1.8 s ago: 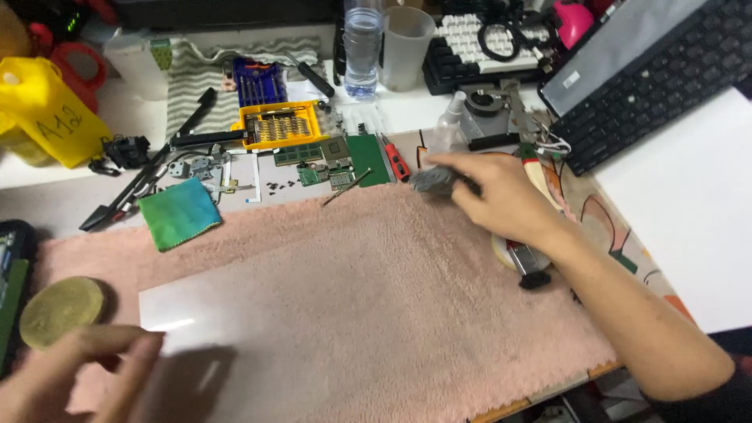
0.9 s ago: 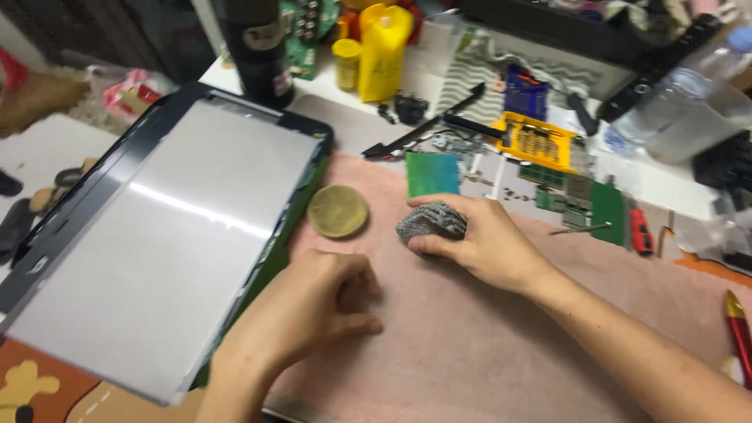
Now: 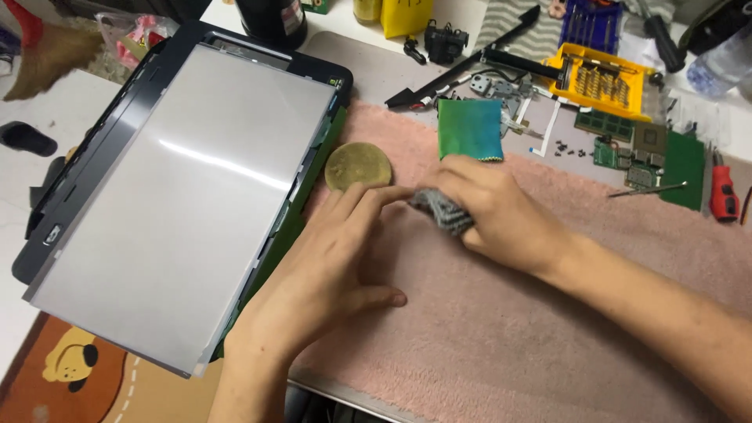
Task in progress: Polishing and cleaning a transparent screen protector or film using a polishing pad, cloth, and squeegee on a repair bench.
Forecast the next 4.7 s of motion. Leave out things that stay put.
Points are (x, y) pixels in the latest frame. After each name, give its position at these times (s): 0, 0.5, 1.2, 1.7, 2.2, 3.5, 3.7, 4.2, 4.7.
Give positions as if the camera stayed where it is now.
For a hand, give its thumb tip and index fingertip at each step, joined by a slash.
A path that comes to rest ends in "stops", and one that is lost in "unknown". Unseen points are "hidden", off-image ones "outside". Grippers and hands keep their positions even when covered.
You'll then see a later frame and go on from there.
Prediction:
gray cloth: (443, 210) (427, 328) (444, 248) (456, 303) (466, 276) (496, 239) (503, 373) (538, 232) (536, 417)
left hand: (404, 309)/(413, 199) (411, 334)/(427, 242) (417, 262)/(419, 208) (413, 276)/(430, 237) (427, 276)/(426, 242) (449, 274)/(457, 248) (451, 273)/(460, 244) (471, 288)/(465, 245) (481, 292)/(467, 244)
right hand: (447, 207)/(420, 196) (399, 321)/(394, 298) (446, 236)/(429, 241) (445, 289)/(431, 283) (466, 274)/(450, 267) (514, 256)/(489, 218) (506, 360)/(476, 330) (553, 224)/(516, 203) (546, 410)/(506, 386)

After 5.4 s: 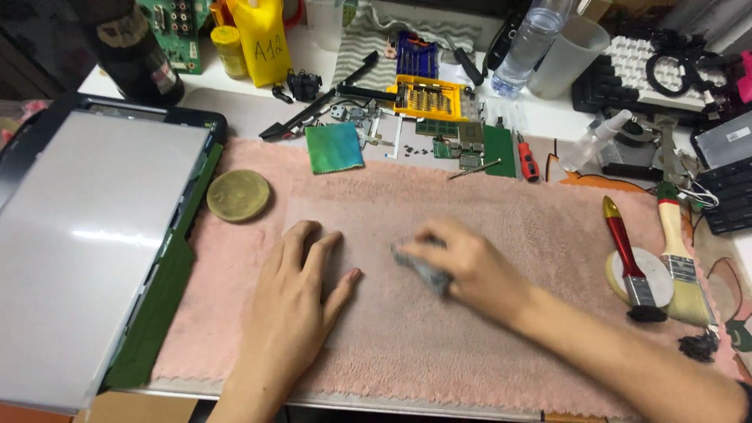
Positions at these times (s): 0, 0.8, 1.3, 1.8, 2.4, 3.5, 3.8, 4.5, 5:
gray cloth: (425, 269) (443, 260) (487, 236) (497, 369) (486, 233) (439, 208) (333, 222) (493, 216) (470, 216)
left hand: (356, 275)/(336, 238) (380, 300)/(335, 238) (382, 303)/(335, 237) (377, 302)/(332, 237) (376, 299)/(332, 238) (302, 297)/(308, 271) (335, 337)/(326, 297) (331, 339)/(323, 298) (340, 345)/(321, 235)
right hand: (418, 264)/(398, 251) (431, 258)/(415, 247) (476, 233)/(458, 221) (478, 382)/(455, 356) (476, 225)/(458, 216) (416, 214)/(416, 200) (326, 226)/(323, 215) (499, 231)/(491, 217) (450, 211)/(457, 201)

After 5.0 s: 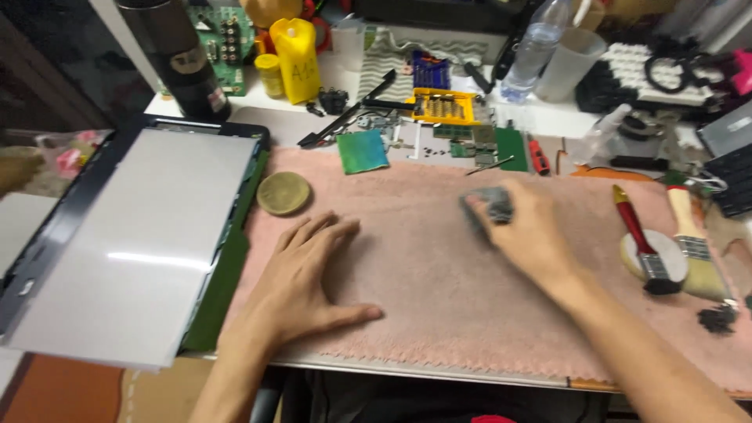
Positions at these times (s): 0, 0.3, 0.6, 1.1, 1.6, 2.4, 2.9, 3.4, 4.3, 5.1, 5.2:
gray cloth: (490, 207) (346, 252) (435, 231) (551, 213) (354, 273) (499, 248) (393, 282) (569, 260) (574, 278) (432, 283) (430, 280)
left hand: (379, 318)/(359, 224) (375, 319)/(344, 209) (375, 321)/(350, 210) (367, 311)/(344, 201) (369, 326)/(344, 207) (359, 296)/(360, 249) (354, 270)/(357, 250) (351, 267)/(357, 248) (361, 283)/(353, 237) (422, 281)/(418, 276) (411, 286)/(397, 277)
right hand: (472, 203)/(477, 194) (372, 264)/(348, 236) (446, 241)/(437, 234) (576, 229)/(570, 213) (381, 292)/(364, 270) (521, 273)/(509, 243) (418, 303)/(403, 279) (578, 279)/(587, 258) (600, 306)/(584, 270) (429, 293)/(429, 302) (429, 280)/(426, 283)

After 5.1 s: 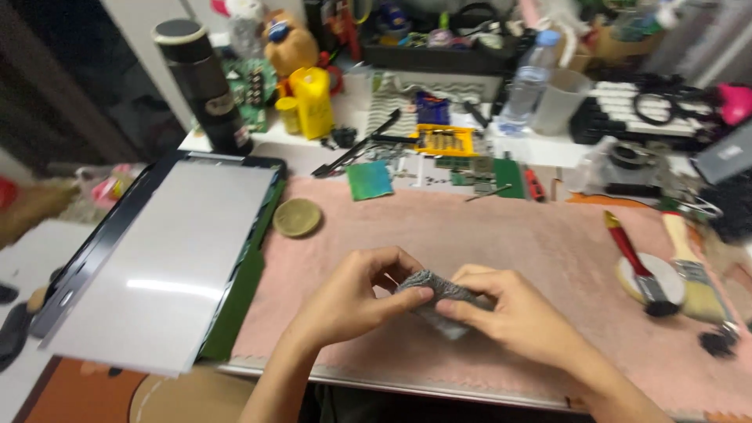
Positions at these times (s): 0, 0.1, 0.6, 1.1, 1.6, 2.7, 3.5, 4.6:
gray cloth: (439, 296) (438, 292) (396, 203) (368, 240) (372, 275) (381, 250) (395, 241) (430, 281)
left hand: (429, 292)/(426, 288) (419, 297)/(407, 289) (370, 298)/(366, 268) (374, 299)/(354, 224) (364, 334)/(363, 234) (341, 361)/(355, 233) (382, 350)/(373, 231) (396, 342)/(384, 233)
right hand: (438, 306)/(438, 315) (437, 293)/(435, 297) (387, 215)/(376, 180) (377, 275)/(346, 237) (405, 317)/(351, 283) (434, 283)/(361, 260) (423, 267)/(383, 229) (463, 310)/(420, 266)

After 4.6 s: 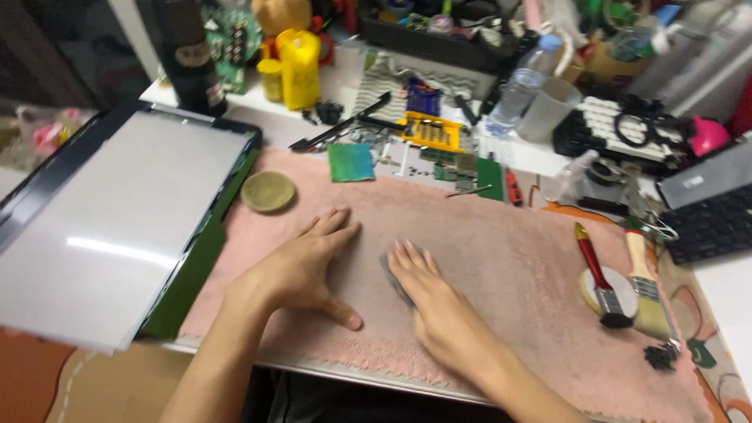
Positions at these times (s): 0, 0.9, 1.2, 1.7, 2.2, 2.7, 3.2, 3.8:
gray cloth: (397, 274) (430, 313) (445, 299) (471, 312) (467, 234) (509, 325) (508, 237) (546, 237)
left hand: (355, 333)/(356, 219) (349, 332)/(350, 220) (409, 345)/(410, 242) (404, 341)/(411, 246) (400, 339)/(403, 246) (395, 342)/(403, 248) (392, 336)/(400, 241) (385, 247)/(374, 247)
right hand: (426, 306)/(389, 257) (477, 354)/(426, 298) (485, 348)/(437, 289) (493, 379)/(450, 304) (481, 263)/(445, 218) (532, 386)/(490, 314) (528, 261)/(489, 218) (523, 240)/(524, 217)

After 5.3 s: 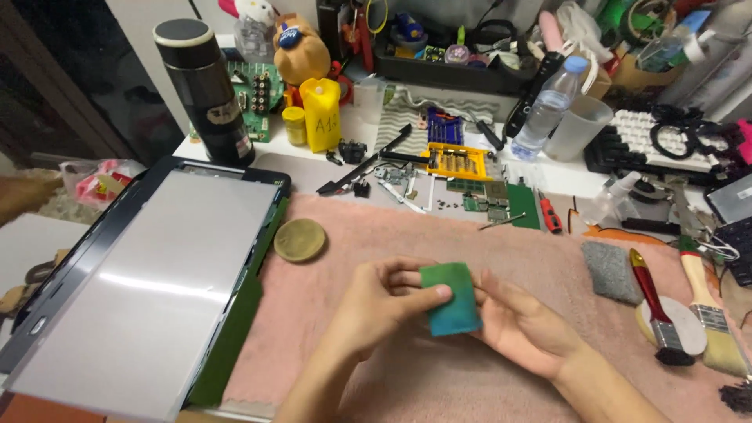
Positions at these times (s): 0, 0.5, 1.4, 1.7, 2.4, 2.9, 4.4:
green and blue microfiber cloth: (450, 298) (441, 237) (380, 255) (385, 297) (385, 317) (379, 306) (395, 267)
left hand: (447, 295)/(439, 270) (355, 337)/(339, 312) (359, 338)/(345, 299) (365, 334)/(375, 248) (364, 336)/(376, 249) (371, 360)/(373, 253) (375, 277)/(376, 251)
right hand: (482, 275)/(441, 279) (443, 249)/(421, 222) (385, 275)/(354, 251) (405, 328)/(362, 295) (411, 358)/(361, 316) (393, 346)/(356, 306) (416, 302)/(376, 259)

